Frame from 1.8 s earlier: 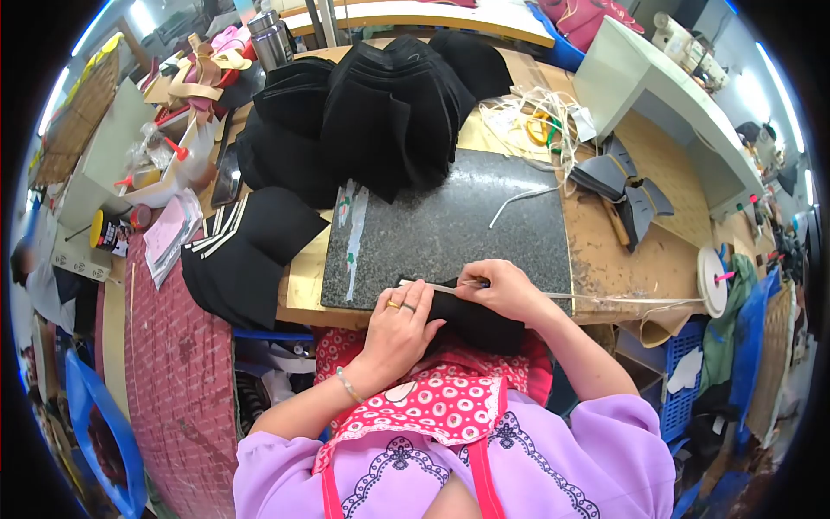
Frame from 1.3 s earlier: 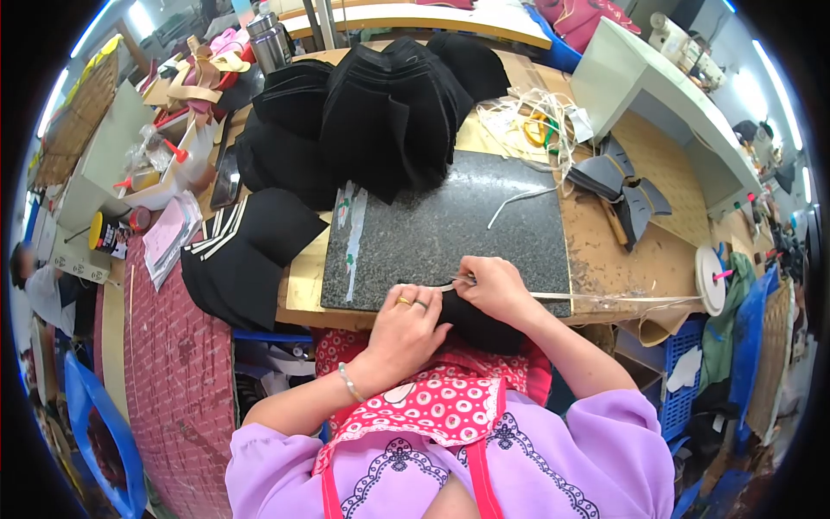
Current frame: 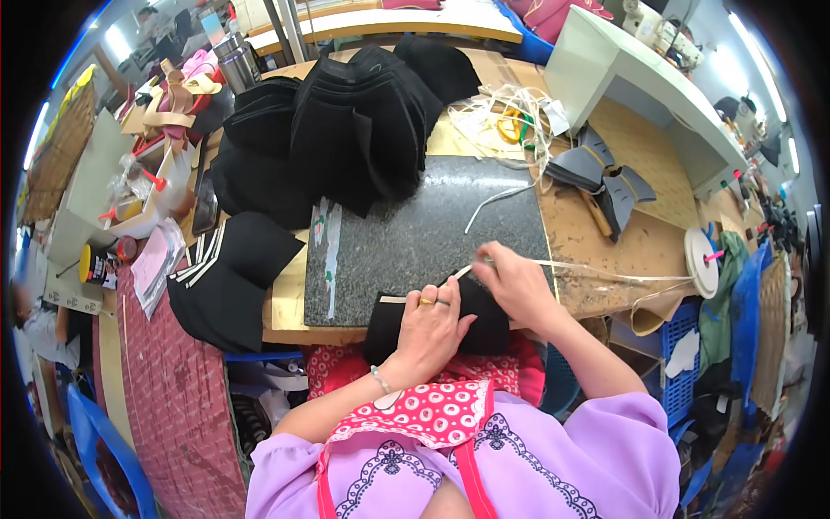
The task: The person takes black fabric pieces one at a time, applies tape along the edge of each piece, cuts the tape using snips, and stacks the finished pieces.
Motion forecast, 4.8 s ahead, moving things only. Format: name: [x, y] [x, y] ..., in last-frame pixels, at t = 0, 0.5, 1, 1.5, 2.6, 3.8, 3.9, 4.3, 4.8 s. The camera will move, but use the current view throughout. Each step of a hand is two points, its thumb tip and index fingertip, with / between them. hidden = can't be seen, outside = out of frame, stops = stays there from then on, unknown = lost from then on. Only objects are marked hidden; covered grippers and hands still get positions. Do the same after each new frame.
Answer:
black fabric piece: [441, 320] [442, 320] [442, 322] [422, 337] [235, 276] stops
black fabric piece: [353, 143] [353, 143] [353, 143] [353, 143] [353, 143] [437, 307] [443, 303] [437, 307] [458, 335]
small metal thread snips: [485, 262] [470, 273] [475, 272] [464, 309] hidden [524, 312] [528, 292] [498, 234] [450, 292]
thin white tape strip: [564, 266] [564, 265] [570, 268] [570, 268] [570, 268] [570, 268] [570, 268] [585, 275] [560, 306]
left hand: [470, 317]/[453, 279] [470, 317]/[454, 281] [470, 316]/[454, 279] [403, 322]/[398, 310] [376, 182]/[349, 162] [447, 325]/[448, 291] [454, 322]/[455, 288] [439, 336]/[435, 301] [448, 349]/[448, 315]
right hand: [479, 264]/[488, 258] [463, 276]/[481, 272] [468, 270]/[483, 272] [444, 312]/[453, 306] unknown

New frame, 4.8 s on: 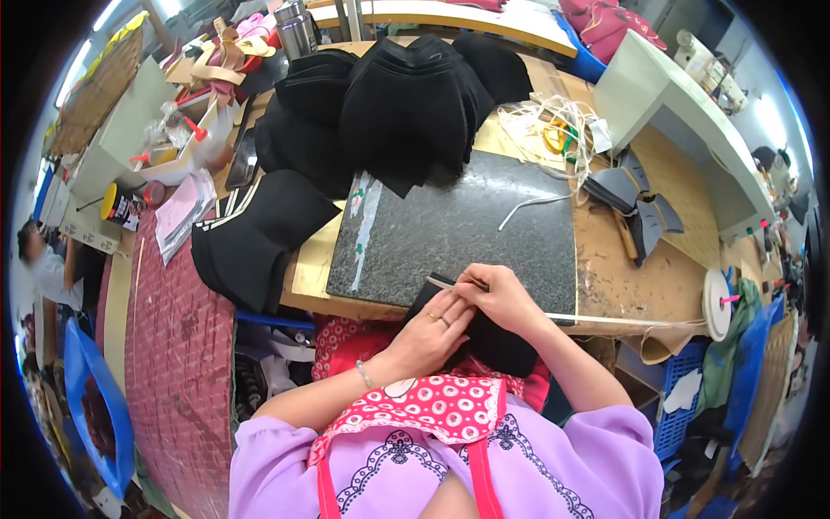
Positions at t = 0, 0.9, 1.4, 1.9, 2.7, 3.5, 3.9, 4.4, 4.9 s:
black fabric piece: [473, 331] [471, 330] [474, 327] [476, 323] [478, 315] [479, 317] [474, 317] [265, 224] [258, 235]
small metal thread snips: [477, 284] [493, 293] [491, 288] [502, 275] [519, 248] [514, 267] [519, 288] [526, 280] [529, 278]
thin white tape strip: [577, 319] [575, 318] [576, 315] [576, 311] [596, 282] [600, 286] [614, 305] stops
left hand: [464, 340]/[471, 306] [456, 329]/[456, 285] [470, 335]/[471, 299] [481, 334]/[477, 285] [504, 319]/[498, 275] [504, 318]/[499, 274] [489, 306]/[492, 269] [256, 186]/[253, 188] [317, 236]/[332, 212]
right hand: [460, 288]/[461, 287] [484, 294]/[489, 297] [489, 293]/[495, 288] [496, 279]/[503, 279] [522, 254]/[527, 248] [510, 269]/[525, 270] [507, 289]/[516, 284] [503, 271]/[508, 276] [531, 262]/[534, 271]

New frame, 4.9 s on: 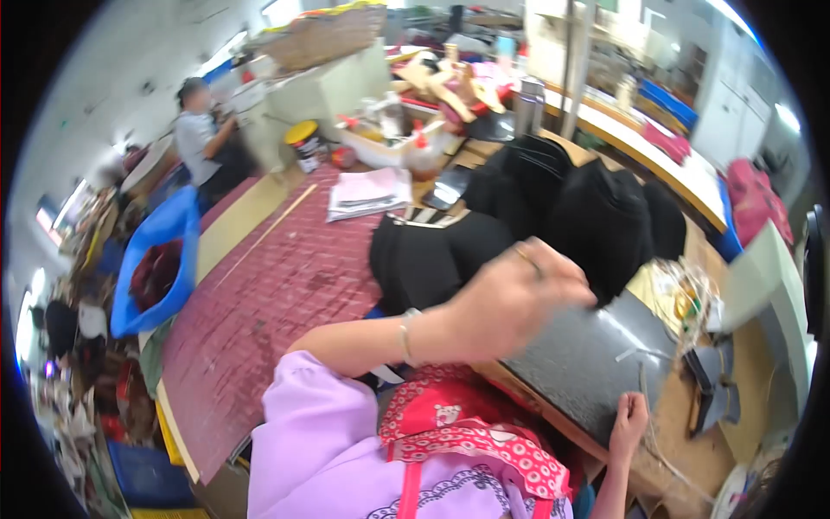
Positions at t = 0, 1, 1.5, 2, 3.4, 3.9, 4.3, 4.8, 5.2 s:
small metal thread snips: [620, 405] [622, 406] hidden hidden hidden hidden [620, 384] [631, 406] [633, 429]
thin white tape strip: [664, 461] [664, 461] [664, 461] hidden hidden [685, 463] [685, 440] [666, 443] [650, 431]
right hand: [626, 394]/[623, 403] [618, 396]/[621, 397] [619, 398]/[620, 400] [616, 397]/[618, 399] [633, 398]/[655, 377] [638, 397]/[639, 396] [611, 380]/[615, 376] [630, 401]/[633, 397] [624, 426]/[632, 415]

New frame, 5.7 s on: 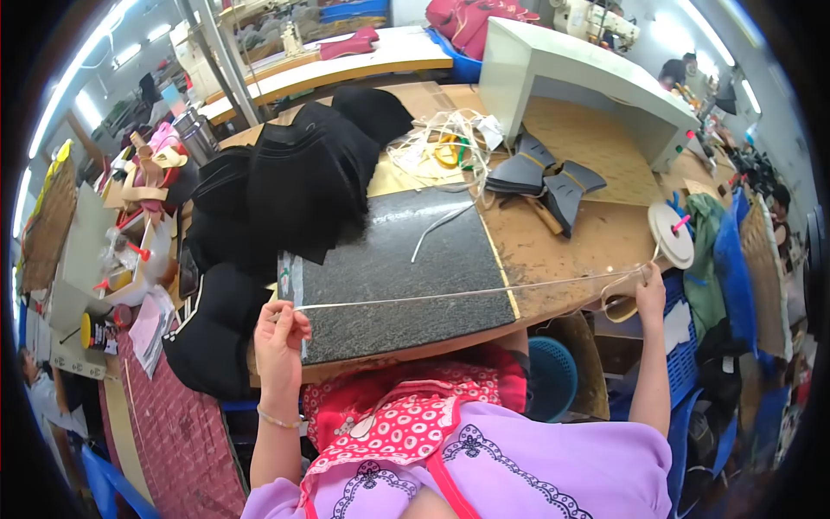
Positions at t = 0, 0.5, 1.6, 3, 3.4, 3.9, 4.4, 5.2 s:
black fabric piece: [301, 197] [301, 197] [323, 187] [267, 245] [403, 331] [423, 340] [420, 350] [428, 349]
small metal thread snips: [645, 272] [415, 293] [534, 316] [540, 298] [531, 282] [445, 299] [440, 305] [432, 314]
thin white tape strip: [486, 291] [507, 291] [572, 289] [591, 281] [592, 283] [563, 288] [541, 295] [463, 355]
left hand: [284, 306]/[288, 305] [279, 333]/[281, 334] [301, 182]/[296, 150] [212, 207]/[205, 185] [383, 306]/[383, 284] [402, 320]/[404, 314] [420, 347]/[427, 317] [400, 362]/[397, 336]
right hand: [641, 280]/[647, 261] [426, 297]/[415, 284] [515, 314]/[509, 315] [523, 294]/[519, 296] [518, 278]/[513, 280] [439, 302]/[438, 304] [435, 297]/[436, 300] [419, 319]/[424, 322]

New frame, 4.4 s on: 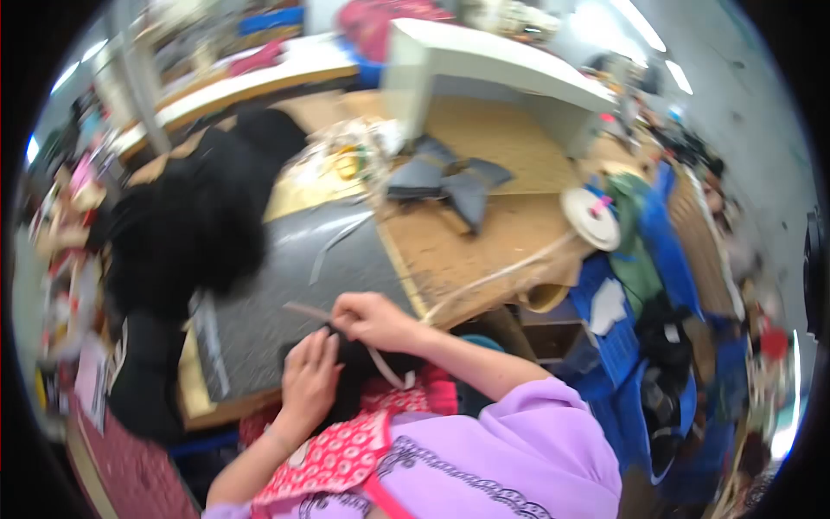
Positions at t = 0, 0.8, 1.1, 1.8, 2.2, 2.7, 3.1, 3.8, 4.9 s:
small metal thread snips: [344, 325] [338, 335] [336, 332] [332, 324] [343, 316] [346, 314] [398, 270] [340, 316] [347, 292]
thin white tape strip: [447, 301] [364, 377] [362, 378] [366, 375] [369, 366] [373, 362] [367, 297] [383, 268] [386, 254]
left hand: [334, 369]/[333, 339] [318, 386]/[309, 361] [318, 384]/[308, 362] [329, 378]/[307, 348] [339, 381]/[320, 349] [357, 373]/[330, 344] [354, 370]/[331, 343] [352, 373]/[330, 345] [354, 354]/[325, 324]
right hand: [337, 318]/[339, 320] [326, 341]/[333, 344] [328, 341]/[334, 342] [325, 333]/[335, 327] [333, 328]/[341, 326] [338, 326]/[350, 317] [390, 288]/[402, 279] [340, 325]/[342, 313] [344, 296]/[352, 293]

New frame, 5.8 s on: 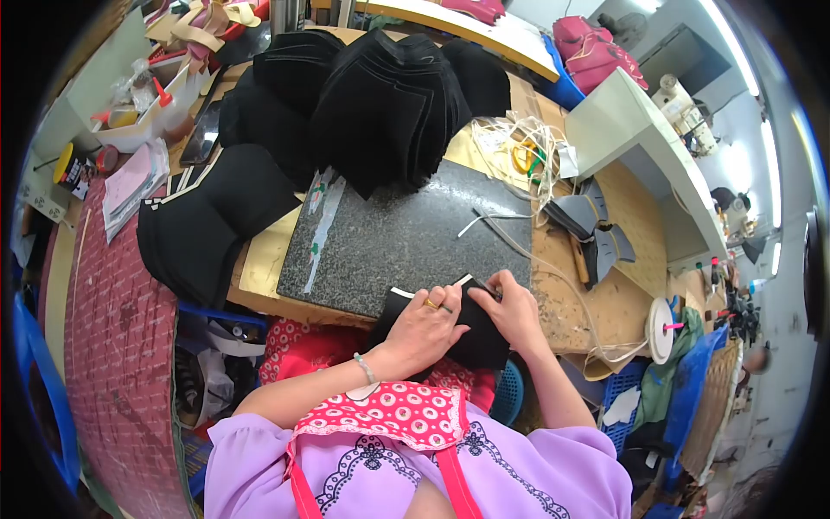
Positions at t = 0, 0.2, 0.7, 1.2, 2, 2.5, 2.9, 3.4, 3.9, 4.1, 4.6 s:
black fabric piece: [449, 327] [449, 328] [381, 333] [210, 213] [223, 224] stops
small metal thread snips: [490, 291] [498, 297] [521, 305] [514, 298] [479, 264] [449, 324] [570, 331] [616, 380] [598, 426] [588, 415] [504, 332]
thin white tape strip: [571, 285] [571, 285] [571, 285] [571, 285] [597, 326] [604, 343] [589, 327] [589, 336] [588, 332] [591, 335] [612, 362]
left hand: [461, 328]/[457, 287] [458, 324]/[458, 285] [364, 297]/[360, 291] [221, 188]/[203, 163] [294, 251]/[284, 207] [425, 316]/[420, 315] [409, 305]/[402, 309] [393, 298]/[393, 300] [390, 302]/[386, 305] [387, 309]/[386, 311] [366, 333]/[362, 332]
right hand: [478, 291]/[492, 288] [478, 298]/[493, 297] [493, 298]/[500, 298] [498, 287]/[503, 289] [491, 270]/[491, 265] [458, 328]/[463, 324] [558, 324]/[558, 320] [619, 371]/[615, 375] [603, 431]/[606, 431] [628, 415]/[628, 415] [508, 335]/[514, 326]

